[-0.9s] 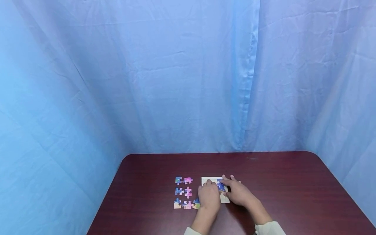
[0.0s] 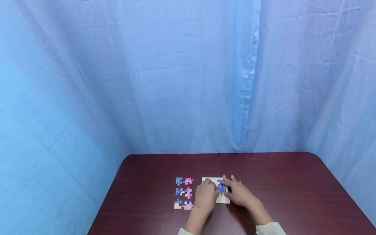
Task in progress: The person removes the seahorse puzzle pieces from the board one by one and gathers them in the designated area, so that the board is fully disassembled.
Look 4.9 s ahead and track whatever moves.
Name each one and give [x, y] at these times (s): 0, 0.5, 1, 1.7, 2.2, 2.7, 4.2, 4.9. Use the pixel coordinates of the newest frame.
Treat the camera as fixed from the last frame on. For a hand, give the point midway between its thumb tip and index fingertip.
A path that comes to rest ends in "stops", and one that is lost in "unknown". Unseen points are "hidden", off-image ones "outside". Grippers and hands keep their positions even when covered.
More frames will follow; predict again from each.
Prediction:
blue and pink edge puzzle piece: [220, 189] [215, 188] [211, 188] [206, 189] [202, 191] [199, 192] stops
left hand: [220, 189] [215, 189] [211, 189] [206, 190] [202, 191] [200, 193] [203, 193] [213, 191]

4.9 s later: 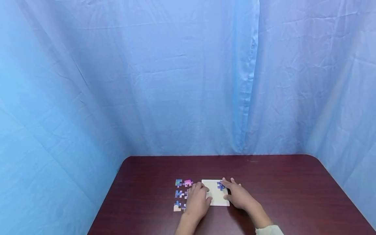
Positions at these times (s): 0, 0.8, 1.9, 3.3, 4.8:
left hand: [213, 193] [220, 191] [220, 188] [218, 188] unknown

